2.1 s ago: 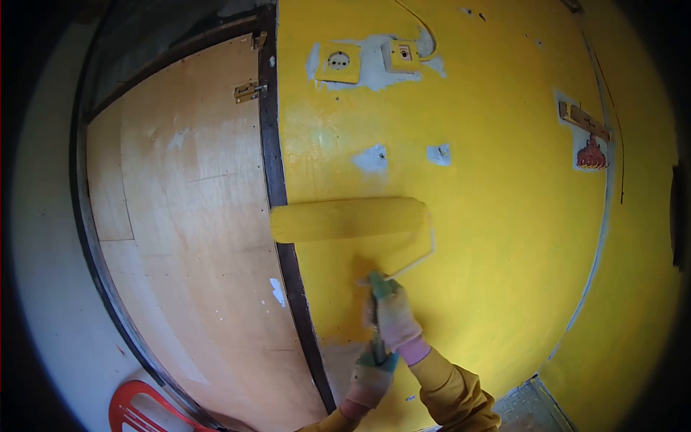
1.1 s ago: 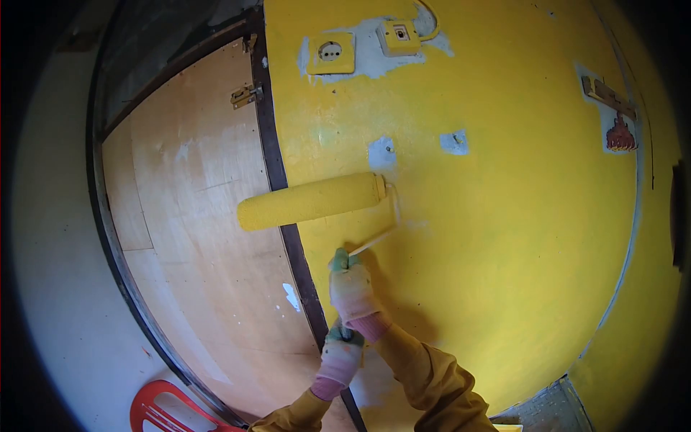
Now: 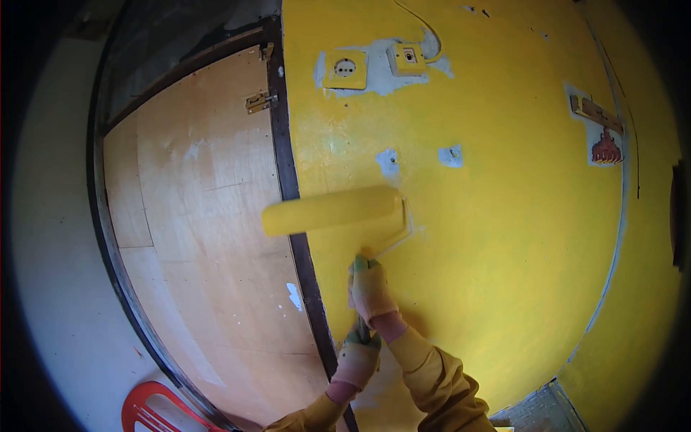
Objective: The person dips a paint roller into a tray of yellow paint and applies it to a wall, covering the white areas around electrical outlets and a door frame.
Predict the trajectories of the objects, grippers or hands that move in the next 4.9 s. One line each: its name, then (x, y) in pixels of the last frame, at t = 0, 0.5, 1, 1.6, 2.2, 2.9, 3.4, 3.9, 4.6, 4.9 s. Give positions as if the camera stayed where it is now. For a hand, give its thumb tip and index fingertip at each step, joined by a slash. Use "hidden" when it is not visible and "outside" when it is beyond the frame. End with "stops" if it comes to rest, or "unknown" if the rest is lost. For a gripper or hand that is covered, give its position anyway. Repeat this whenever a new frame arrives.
yellow paint roller: (333, 211) (332, 229) (324, 218) (325, 224) (348, 184) (348, 246) (349, 239) (349, 278) (345, 265) (345, 257)
left hand: (374, 334)/(368, 328) (386, 346)/(384, 346) (380, 341)/(374, 338) (370, 345)/(365, 340) (392, 317)/(384, 312) (389, 350)/(385, 342) (388, 348)/(384, 342) (405, 386)/(403, 394) (397, 375)/(393, 374) (397, 371)/(396, 369)
right hand: (353, 260)/(352, 269) (354, 291)/(359, 284) (355, 292)/(355, 284) (351, 293)/(351, 287) (377, 238)/(373, 254) (368, 290)/(370, 290) (371, 280)/(372, 290) (380, 316)/(377, 332) (376, 308)/(368, 319) (372, 308)/(375, 306)

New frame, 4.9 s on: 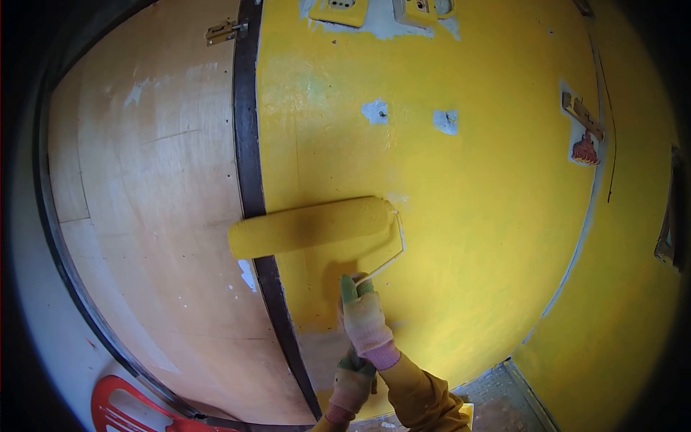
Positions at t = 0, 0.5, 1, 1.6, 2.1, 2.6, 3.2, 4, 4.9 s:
yellow paint roller: (310, 228) (319, 248) (328, 245) (333, 191) (332, 169) (331, 177) (351, 239) (353, 243) (404, 203)
left hand: (375, 363)/(373, 360) (363, 366)/(362, 362) (372, 367)/(371, 360) (384, 340)/(383, 344) (395, 332)/(393, 328) (386, 326)/(385, 320) (413, 356)/(411, 356) (405, 357)/(403, 358) (433, 333)/(434, 337)
right hand: (343, 291)/(345, 288) (346, 299)/(348, 297) (357, 295)/(360, 294) (370, 259)/(373, 249) (372, 254)/(376, 239) (373, 250)/(374, 238) (390, 292)/(390, 288) (386, 297)/(386, 293) (426, 255)/(426, 257)

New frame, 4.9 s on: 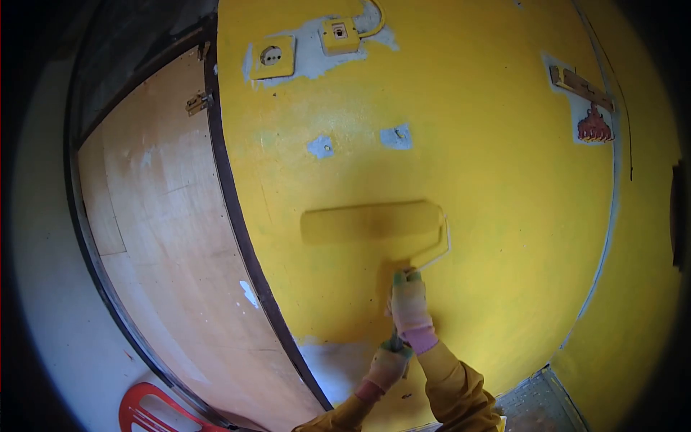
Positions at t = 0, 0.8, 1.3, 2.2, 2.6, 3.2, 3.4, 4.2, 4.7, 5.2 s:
yellow paint roller: (371, 224) (399, 155) (382, 216) (369, 248) (251, 137) (237, 148) (238, 163) (168, 114) (171, 45) (194, 173)
left hand: (411, 348)/(412, 352) (405, 311)/(406, 311) (417, 353)/(415, 360) (408, 376)/(401, 357) (316, 283)/(324, 285) (267, 292)/(271, 307) (270, 302)/(271, 317) (206, 219)/(206, 234) (202, 131)/(200, 146) (236, 300)/(240, 313)
right hand: (396, 271)/(398, 274) (410, 222)/(410, 235) (402, 271)/(403, 275) (384, 336)/(387, 340) (291, 246)/(292, 237) (262, 258)/(261, 243) (263, 269)/(261, 249) (195, 182)/(199, 177) (192, 112)/(198, 110) (218, 259)/(221, 254)

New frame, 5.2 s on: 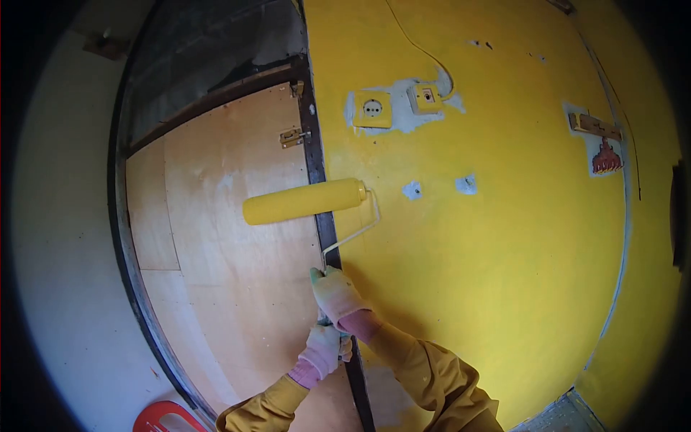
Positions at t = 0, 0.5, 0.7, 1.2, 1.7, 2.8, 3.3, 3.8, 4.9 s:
yellow paint roller: (303, 201) (299, 102) (332, 71) (368, 65) (371, 74) (327, 72) (260, 101) (268, 110) (351, 279)
left hand: (341, 316)/(345, 328) (334, 221)/(334, 233) (359, 182)/(357, 187) (383, 138)/(397, 155) (418, 137)/(425, 152) (281, 359)/(289, 354) (258, 378)/(266, 375) (242, 390)/(249, 384) (378, 371)/(377, 361)
right hand: (318, 282)/(320, 277) (312, 183)/(315, 168) (340, 137)/(337, 138) (396, 164)/(401, 153) (424, 162)/(425, 140) (411, 144)/(408, 112) (313, 187)/(323, 161) (304, 193)/(313, 168) (365, 389)/(368, 383)

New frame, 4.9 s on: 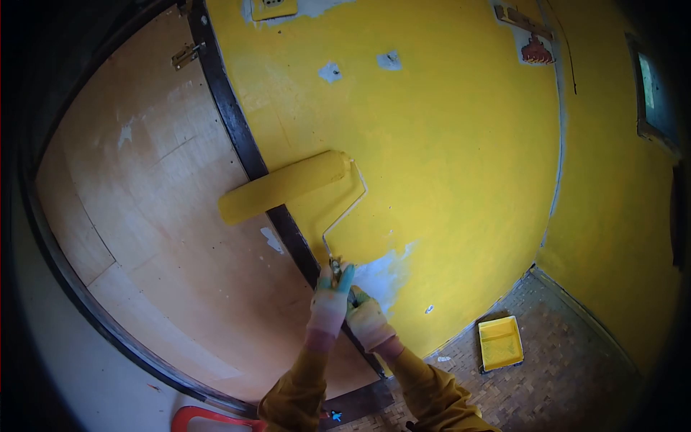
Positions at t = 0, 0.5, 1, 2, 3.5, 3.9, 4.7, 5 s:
yellow paint roller: (284, 187) (307, 230) (310, 242) (315, 253) (322, 271) (340, 220) (351, 254) (357, 257)
left hand: (348, 280)/(343, 270) (373, 286)/(378, 287) (376, 290)/(375, 293) (381, 289)/(384, 293) (378, 311)/(377, 314) (390, 276)/(388, 276) (399, 301)/(397, 301) (401, 302)/(400, 306)
right hand: (343, 305)/(342, 297) (369, 327)/(369, 322) (368, 332)/(366, 329) (378, 331)/(379, 323) (374, 350)/(375, 343) (378, 313)/(378, 307) (388, 333)/(385, 325) (391, 335)/(390, 328)

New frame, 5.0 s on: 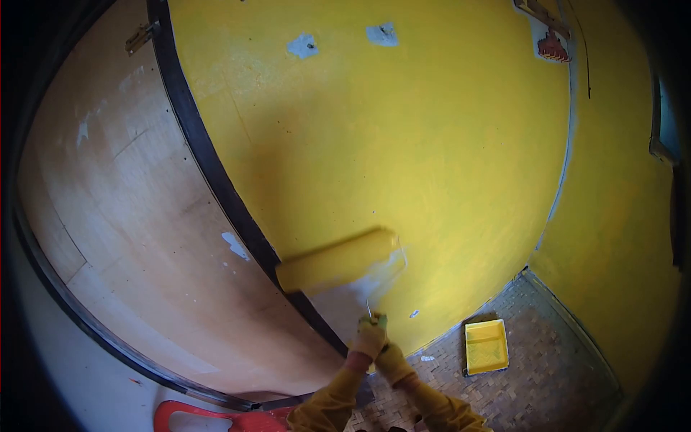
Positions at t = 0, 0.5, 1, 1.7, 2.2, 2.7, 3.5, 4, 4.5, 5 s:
yellow paint roller: (336, 261) (352, 285) (400, 268) (427, 237) (424, 244) (418, 236) (413, 227) (421, 236) (420, 240) (433, 247)
left hand: (382, 315)/(380, 318) (395, 331)/(393, 334) (439, 326)/(438, 324) (464, 298)/(469, 298) (459, 300)/(463, 304) (468, 285)/(473, 290) (464, 279)/(470, 284) (466, 288)/(470, 293) (465, 285)/(468, 291) (474, 289)/(476, 298)
right hand: (368, 351)/(368, 342) (386, 362)/(383, 358) (419, 367)/(424, 349) (441, 350)/(442, 337) (438, 349)/(440, 347) (451, 328)/(451, 324) (452, 331)/(451, 322) (448, 337)/(449, 328) (450, 342)/(446, 329) (449, 338)/(452, 323)

